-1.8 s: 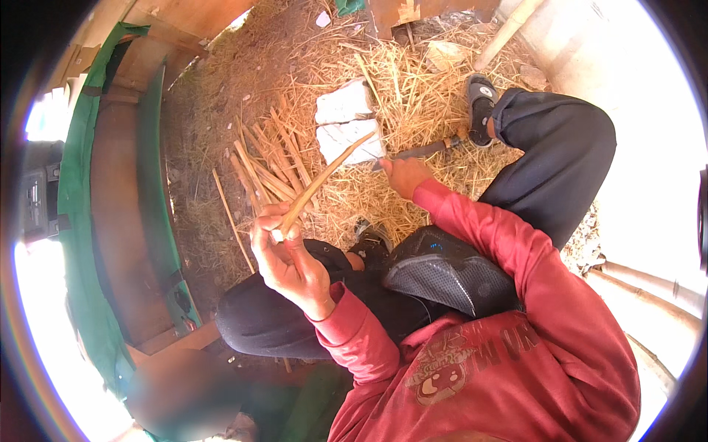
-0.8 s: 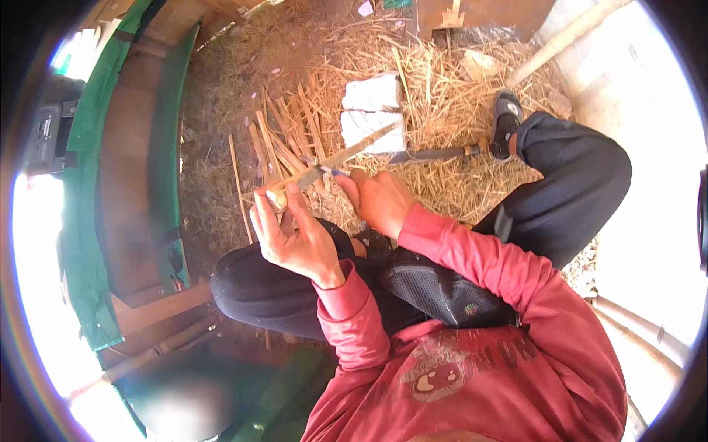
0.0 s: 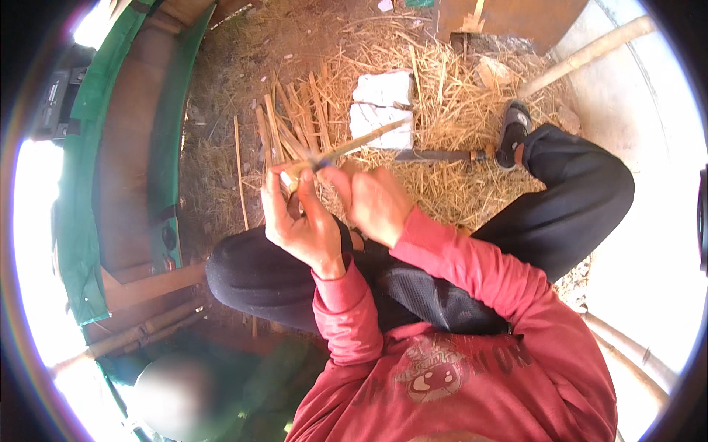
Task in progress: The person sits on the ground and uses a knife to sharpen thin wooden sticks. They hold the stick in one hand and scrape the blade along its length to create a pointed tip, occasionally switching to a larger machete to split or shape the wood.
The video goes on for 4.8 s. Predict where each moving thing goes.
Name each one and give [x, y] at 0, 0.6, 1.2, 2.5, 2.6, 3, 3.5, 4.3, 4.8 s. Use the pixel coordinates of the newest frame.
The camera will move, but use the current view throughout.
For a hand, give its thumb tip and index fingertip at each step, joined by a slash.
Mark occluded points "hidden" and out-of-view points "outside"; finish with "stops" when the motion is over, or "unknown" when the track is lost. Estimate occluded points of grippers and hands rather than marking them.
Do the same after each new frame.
thin tapered wooden stick: [341, 150] [345, 147] [360, 141] [350, 148] [355, 139] [358, 146] stops
small blue-handled knife: [323, 165] [367, 147] [393, 138] [337, 162] [358, 143] [368, 148] [348, 156] [381, 158] [378, 164]
left hand: [294, 175]/[276, 165] [305, 170]/[284, 159] [313, 163]/[296, 148] [303, 176]/[293, 164] [306, 173]/[296, 161] [309, 172]/[299, 158] [317, 171]/[303, 157] [323, 184]/[310, 169] [326, 182]/[317, 168]
right hand: [332, 176]/[346, 175] [362, 155]/[377, 162] [387, 137]/[401, 157] [347, 155]/[366, 169] [354, 151]/[373, 165] [374, 147]/[389, 160] [356, 165]/[354, 168] [376, 165]/[384, 177] [379, 159]/[385, 178]

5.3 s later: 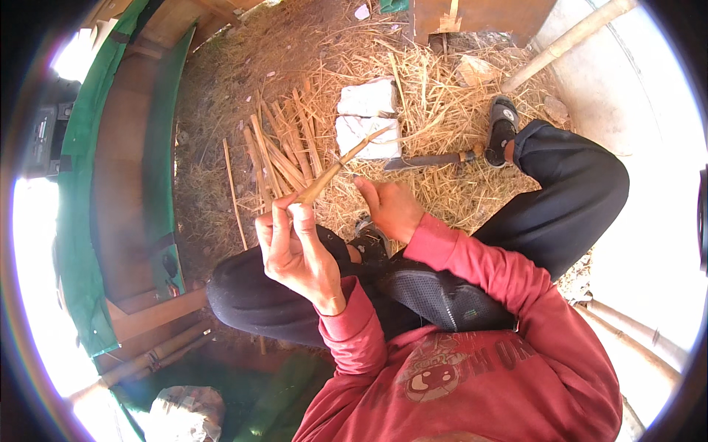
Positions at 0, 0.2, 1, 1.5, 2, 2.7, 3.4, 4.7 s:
thin tapered wooden stick: [336, 167] [335, 167] [327, 176] [334, 173] [334, 169] [328, 171] [322, 171] [340, 163]
small blue-handled knife: [357, 179] [335, 194] [318, 187] [338, 174] [368, 157] [328, 179] [353, 189] [367, 158]
left hand: [302, 205]/[294, 196] [300, 206]/[292, 198] [276, 210]/[279, 204] [280, 206]/[285, 201] [284, 210]/[284, 203] [283, 213]/[275, 198] [273, 212]/[272, 191] [293, 210]/[290, 196]
right hand: [347, 190]/[357, 203] [337, 209]/[340, 214] [332, 187]/[347, 195] [340, 183]/[350, 186] [362, 160]/[381, 172] [330, 186]/[349, 204] [360, 198]/[366, 196] [358, 164]/[373, 181]

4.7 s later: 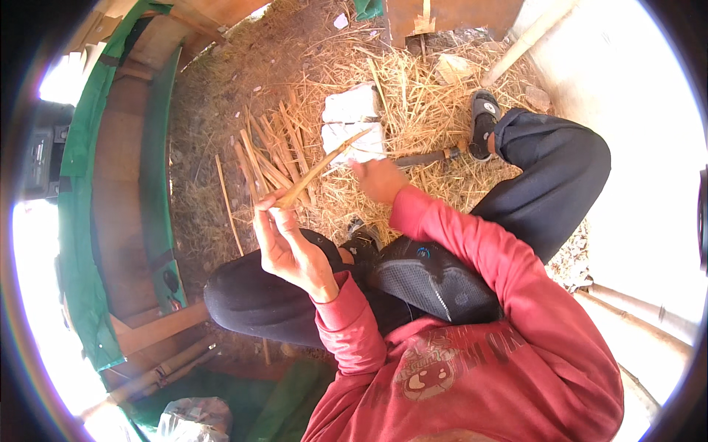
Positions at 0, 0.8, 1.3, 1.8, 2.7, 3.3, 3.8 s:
thin tapered wooden stick: [320, 167] [319, 169] [326, 171] [318, 170] [306, 182] [302, 185] [308, 182]
small blue-handled knife: [351, 162] [334, 173] [359, 162] [323, 181] [356, 170] [361, 169] [303, 208]
left hand: [279, 213]/[276, 200] [281, 214]/[278, 195] [281, 214]/[279, 199] [276, 214]/[275, 201] [254, 227]/[254, 211] [274, 217]/[264, 207] [276, 220]/[271, 209]
right hand: [342, 168]/[359, 184] [332, 177]/[351, 193] [352, 161]/[371, 177] [328, 176]/[347, 195] [355, 171]/[374, 186] [353, 170]/[369, 184] [310, 222]/[313, 222]

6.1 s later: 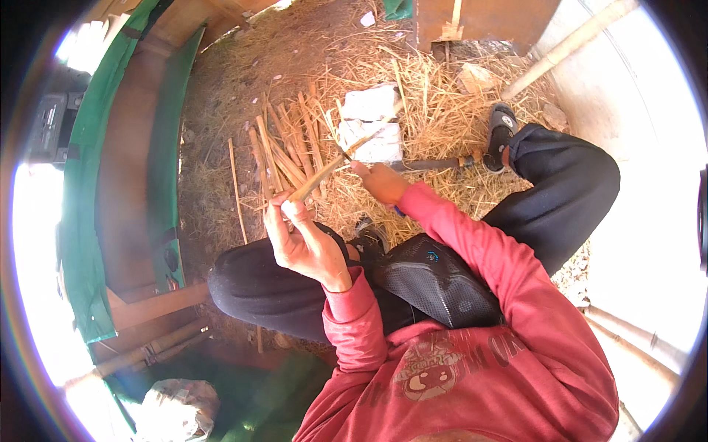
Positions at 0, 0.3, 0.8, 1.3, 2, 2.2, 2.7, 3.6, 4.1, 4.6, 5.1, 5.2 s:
thin tapered wooden stick: [335, 164] [331, 166] [328, 169] [330, 171] [325, 173] [332, 170] [319, 168] [333, 162] [329, 160] [323, 163] stops
small blue-handled knife: [355, 165] [332, 179] [329, 177] [337, 171] [317, 194] [369, 164] [306, 181] [328, 177] [339, 166] [316, 177] [358, 167] [337, 167]
left hand: [288, 202]/[279, 193] [290, 199]/[281, 193] [287, 204]/[278, 199] [293, 200]/[287, 196] [281, 205]/[278, 197] [284, 206]/[284, 199] [264, 200]/[268, 191] [286, 191]/[285, 185] [283, 193]/[282, 185] [278, 196]/[277, 185] [267, 203]/[270, 192] [268, 197]/[270, 186]
right hand: [347, 162]/[365, 184] [328, 183]/[346, 201] [327, 185]/[345, 200] [337, 175]/[356, 186] [329, 199]/[330, 195] [369, 171]/[369, 160] [311, 189]/[322, 185] [330, 178]/[346, 196] [339, 170]/[357, 183] [319, 189]/[324, 189] [360, 166]/[366, 167] [341, 176]/[350, 183]

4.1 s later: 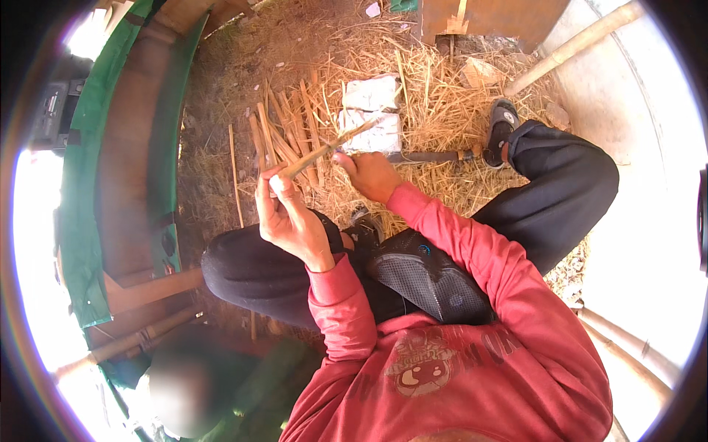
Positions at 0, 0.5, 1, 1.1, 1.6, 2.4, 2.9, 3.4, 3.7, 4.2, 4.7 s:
small blue-handled knife: [338, 155] [314, 165] [358, 157] [336, 156] [324, 168] [327, 162] [329, 161] [338, 170] [301, 169] [320, 161] [351, 143]
left hand: [279, 179]/[279, 171] [273, 182]/[273, 171] [262, 188]/[266, 178] [263, 183]/[267, 172] [281, 181]/[278, 176] [267, 184]/[264, 177] [271, 183]/[268, 176] [274, 178]/[268, 173] [268, 180]/[265, 173] [271, 175]/[270, 168] [279, 166]/[276, 163]
right hand: [338, 159]/[356, 173] [315, 177]/[321, 177] [360, 156]/[366, 157] [339, 165]/[348, 173] [325, 173]/[344, 192] [324, 164]/[345, 182] [326, 167]/[347, 179] [334, 159]/[345, 191] [306, 181]/[321, 188] [319, 166]/[331, 186] [350, 148]/[357, 161]

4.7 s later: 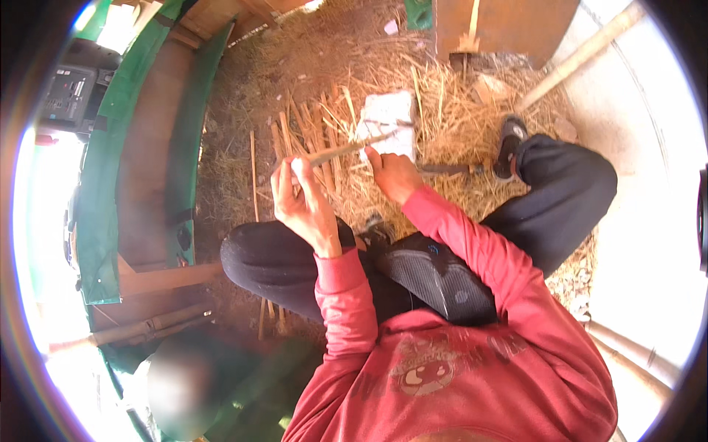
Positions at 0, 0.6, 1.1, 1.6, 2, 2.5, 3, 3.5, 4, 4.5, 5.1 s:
thin tapered wooden stick: [348, 148] [349, 143] [349, 144] [355, 142] [350, 143] [347, 145] [334, 156] [340, 164] [345, 157] [346, 149] [343, 149]
small blue-handled knife: [368, 148] [380, 157] [374, 156] [371, 156] [359, 157] [344, 162] [338, 170] [359, 167] [322, 177] [371, 164] [350, 163]
left hand: [303, 161]/[300, 159] [304, 155]/[297, 153] [311, 158]/[310, 156] [314, 165]/[313, 163] [295, 162]/[298, 157] [297, 166]/[296, 159] [279, 173]/[286, 166] [288, 175]/[288, 171] [296, 173]/[300, 170] [308, 163]/[306, 158] [312, 165]/[306, 159]
right hand: [368, 152]/[373, 165] [370, 161]/[381, 166] [370, 160]/[383, 175] [375, 160]/[386, 176] [357, 161]/[368, 178] [348, 165]/[355, 181] [331, 173]/[350, 183] [359, 169]/[370, 184] [323, 185]/[340, 196] [369, 166]/[379, 181] [346, 167]/[355, 183]

